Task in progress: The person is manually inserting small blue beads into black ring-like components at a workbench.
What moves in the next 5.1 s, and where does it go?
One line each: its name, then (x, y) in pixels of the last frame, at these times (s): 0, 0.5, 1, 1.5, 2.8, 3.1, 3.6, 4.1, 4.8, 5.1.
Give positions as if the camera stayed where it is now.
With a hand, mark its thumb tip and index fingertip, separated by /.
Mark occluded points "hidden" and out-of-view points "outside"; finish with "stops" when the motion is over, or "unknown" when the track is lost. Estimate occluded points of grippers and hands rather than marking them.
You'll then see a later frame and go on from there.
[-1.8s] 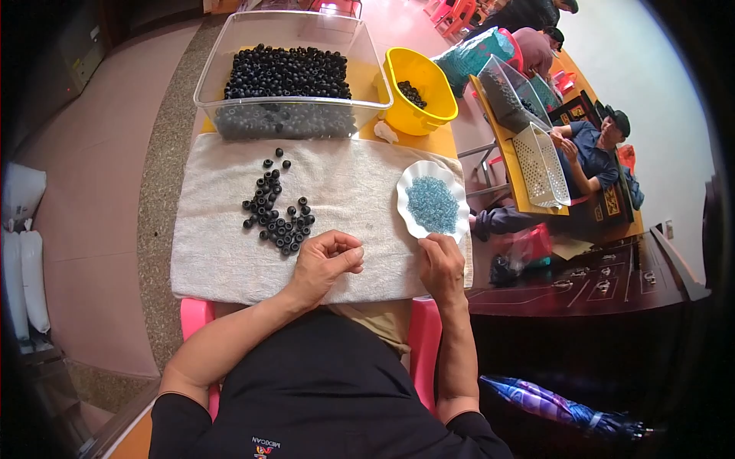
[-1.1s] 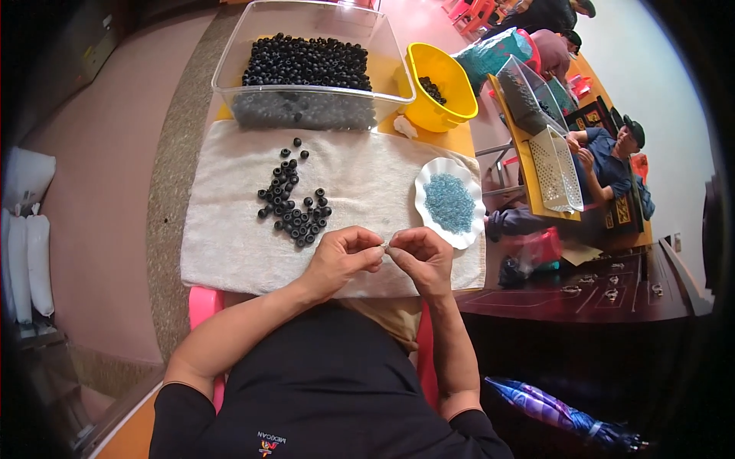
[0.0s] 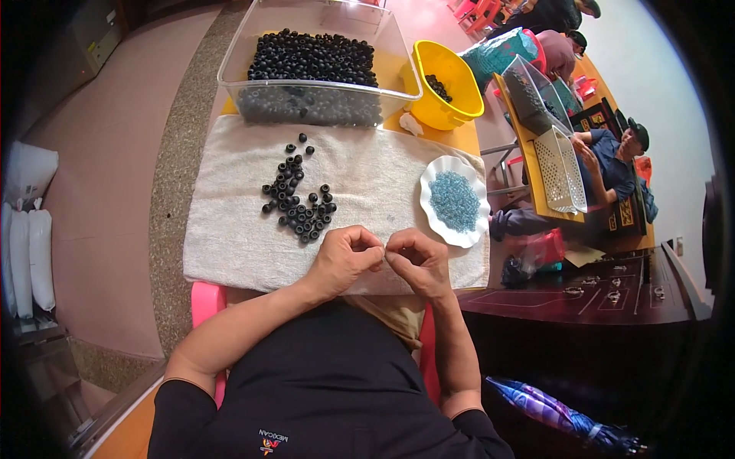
right hand: (391, 255)/(391, 249) (388, 255)/(387, 250) (404, 253)/(403, 248) (390, 263)/(391, 243) (395, 257)/(395, 252) (394, 259)/(394, 251) (406, 230)/(406, 223) (389, 227)/(390, 225) (391, 227)/(389, 220) (390, 216)/(387, 209)

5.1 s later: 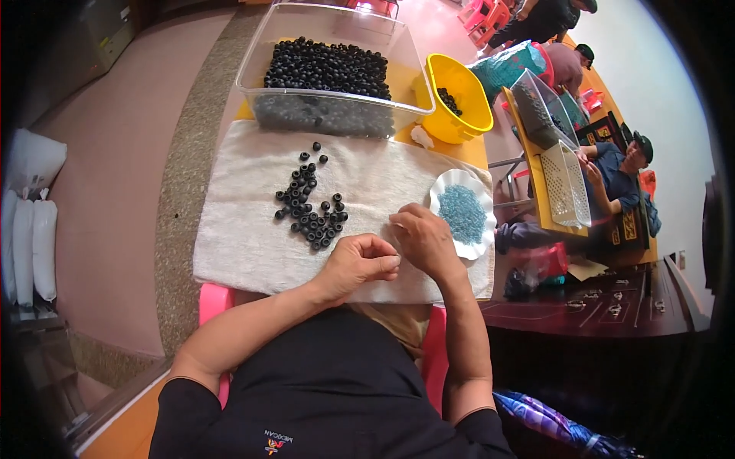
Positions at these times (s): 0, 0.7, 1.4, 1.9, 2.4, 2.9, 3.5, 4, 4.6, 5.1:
black ring bead: hidden hidden hidden hidden hidden (333, 178) (397, 211) (404, 261) stops
right hand: (399, 227)/(396, 219) (325, 186)/(322, 177) (329, 197)/(328, 190) (315, 186)/(313, 175) (317, 181)/(318, 178) (344, 180)/(336, 175) (400, 214)/(397, 209) (408, 265)/(407, 261) (404, 268)/(403, 264) (405, 263)/(406, 259)

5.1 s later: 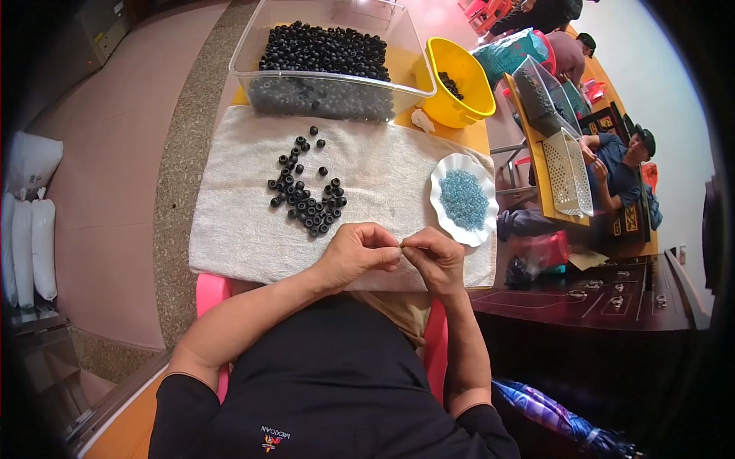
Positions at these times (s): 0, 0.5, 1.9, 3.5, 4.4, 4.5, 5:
black ring bead: hidden hidden hidden (331, 191) (396, 238) stops
right hand: (406, 249)/(406, 244) (403, 250)/(404, 247) (394, 257)/(408, 237) (351, 191)/(333, 184) (396, 250)/(404, 231) stops

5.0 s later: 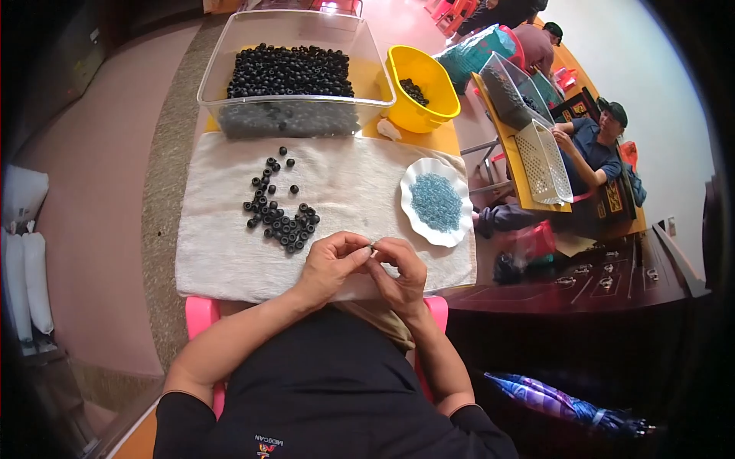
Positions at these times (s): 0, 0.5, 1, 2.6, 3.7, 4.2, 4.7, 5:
right hand: (369, 262)/(377, 245) (409, 244)/(415, 230) (418, 237)/(424, 220) (423, 239)/(419, 230) (435, 257)/(452, 232) (435, 253)/(451, 230) (438, 250)/(445, 235) (448, 250)/(446, 240)

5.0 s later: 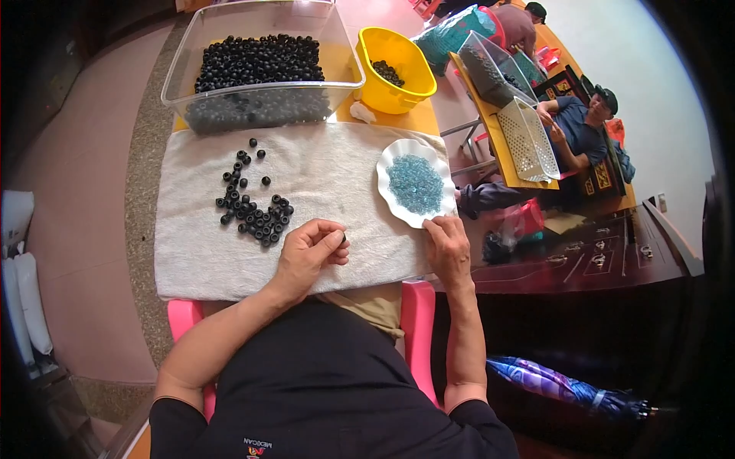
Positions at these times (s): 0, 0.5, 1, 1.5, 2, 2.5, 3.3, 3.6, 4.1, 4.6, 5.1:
black ring bead: hidden hidden hidden hidden hidden hidden hidden hidden (302, 185) (352, 206) (351, 222)
left hand: (338, 232)/(344, 231) (341, 235)/(346, 232) (347, 242)/(352, 238) (345, 239)/(349, 237) (344, 240)/(349, 237) (347, 236)/(351, 233) (351, 241)/(350, 229) (351, 238)/(349, 232) (353, 236)/(355, 236) (348, 235)/(352, 233) (346, 235)/(354, 229)
right hand: (432, 233)/(429, 223) (400, 239)/(401, 234) (357, 243)/(357, 240) (353, 246)/(352, 237) (349, 250)/(350, 233) (335, 212)/(333, 201) (284, 208)/(279, 204) (285, 209)/(284, 205) (308, 189)/(300, 181) (358, 209)/(354, 203) (358, 223)/(356, 218)

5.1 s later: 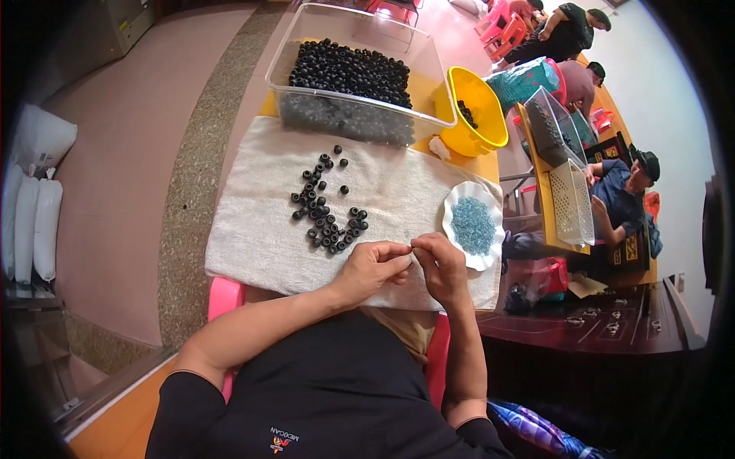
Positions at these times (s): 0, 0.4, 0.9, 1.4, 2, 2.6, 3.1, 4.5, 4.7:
black ring bead: (412, 247) (409, 249) (411, 253) (410, 255) (415, 262) (415, 267) (412, 262) hidden hidden
right hand: (418, 250)/(418, 244) (415, 251)/(415, 244) (414, 258)/(414, 254) (415, 260)/(414, 254) (417, 264)/(418, 257) (419, 267)/(423, 254) (416, 263)/(420, 260) (401, 261)/(410, 252) (405, 260)/(415, 248)

